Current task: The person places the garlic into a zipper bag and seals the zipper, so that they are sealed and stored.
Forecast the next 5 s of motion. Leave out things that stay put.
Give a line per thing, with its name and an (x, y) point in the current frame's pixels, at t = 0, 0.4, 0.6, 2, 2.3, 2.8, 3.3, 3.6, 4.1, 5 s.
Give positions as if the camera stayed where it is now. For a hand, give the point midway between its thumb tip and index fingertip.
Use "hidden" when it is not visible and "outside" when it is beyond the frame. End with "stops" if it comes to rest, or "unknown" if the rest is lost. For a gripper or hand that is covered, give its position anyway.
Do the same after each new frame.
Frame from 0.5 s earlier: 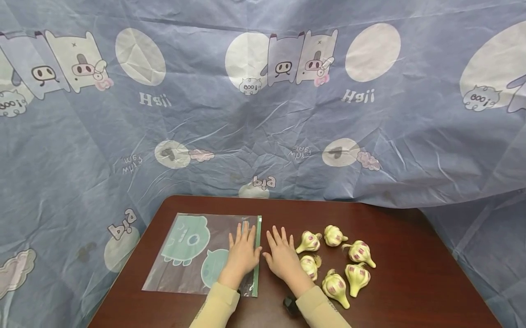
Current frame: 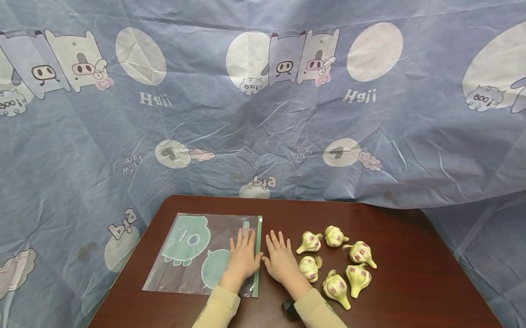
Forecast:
clear zipper bag with green print: (207, 254) (207, 254) (207, 254) (208, 253) (208, 254) (208, 253) (209, 251) (212, 250) (218, 242) (220, 254)
left hand: (263, 243) (264, 246) (264, 249) (257, 253) (257, 252) (249, 250) (241, 239) (239, 237) (228, 230) (244, 237)

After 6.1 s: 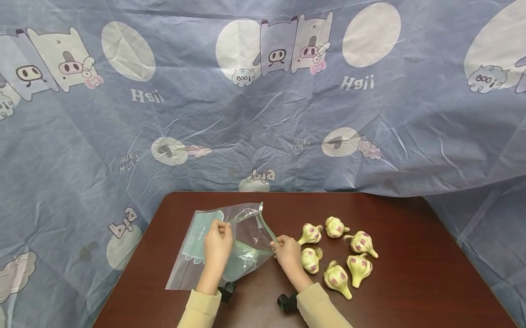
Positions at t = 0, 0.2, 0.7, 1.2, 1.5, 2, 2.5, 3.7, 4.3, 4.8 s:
left hand: (234, 227) (228, 224) (238, 234) (245, 234) (246, 233) (247, 234) (248, 235) (237, 225) (246, 231) (246, 228)
right hand: (278, 244) (278, 246) (279, 246) (275, 239) (273, 237) (273, 236) (277, 231) (262, 248) (264, 246) (267, 234)

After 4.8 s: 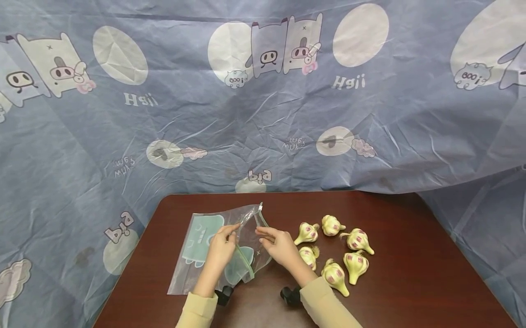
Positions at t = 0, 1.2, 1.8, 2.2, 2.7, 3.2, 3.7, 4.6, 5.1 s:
clear zipper bag with green print: (219, 250) (222, 251) (222, 251) (221, 252) (222, 252) (223, 252) (228, 253) stops
garlic bulb with purple marks: (334, 275) (334, 275) (334, 275) (332, 274) (333, 274) (333, 262) (292, 226) (262, 241) (258, 246)
left hand: (242, 229) (237, 223) (238, 222) (236, 222) (237, 223) (241, 224) (248, 227) (252, 227) (253, 228)
right hand: (264, 234) (326, 244) (340, 258) (340, 265) (337, 271) (338, 259) (297, 224) (263, 242) (266, 241)

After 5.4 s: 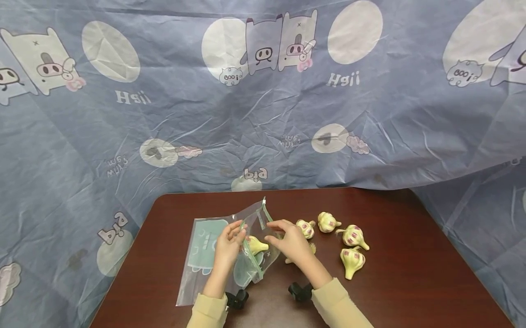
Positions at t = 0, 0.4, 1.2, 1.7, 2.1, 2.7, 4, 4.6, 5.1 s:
garlic bulb with purple marks: (302, 255) (302, 255) (302, 255) (301, 256) (301, 255) (299, 240) (261, 233) (262, 245) (263, 247)
right hand: (272, 232) (303, 228) (313, 246) (309, 250) (306, 251) (307, 236) (265, 232) (265, 247) (268, 244)

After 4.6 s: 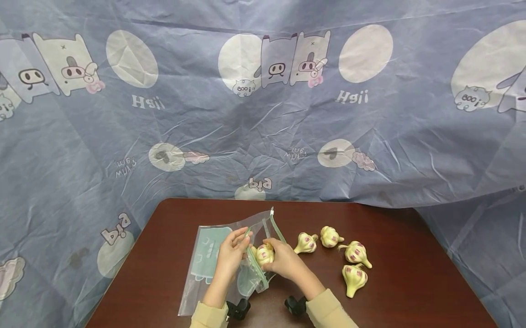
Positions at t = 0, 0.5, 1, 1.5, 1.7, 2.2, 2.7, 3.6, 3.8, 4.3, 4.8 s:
garlic bulb with purple marks: (354, 278) (354, 278) (354, 278) (354, 278) (354, 278) (354, 278) (354, 276) (349, 267) (337, 257) (291, 241) (273, 246)
right hand: (268, 256) (271, 254) (278, 241) (316, 238) (333, 242) (360, 257) (360, 269) (355, 262) (341, 252) (295, 237) (276, 243)

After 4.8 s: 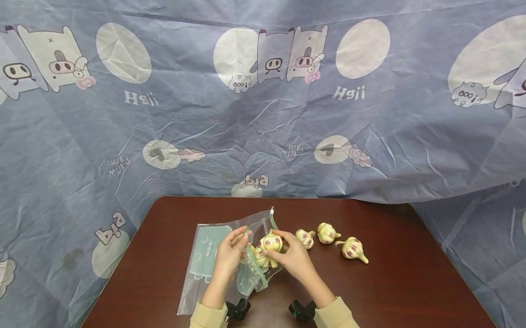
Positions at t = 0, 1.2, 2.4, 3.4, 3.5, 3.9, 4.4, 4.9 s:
garlic bulb with purple marks: (271, 244) (263, 259) stops
right hand: (274, 241) (266, 257) (300, 235) (353, 238) (357, 240) (361, 244) (357, 244) (355, 245)

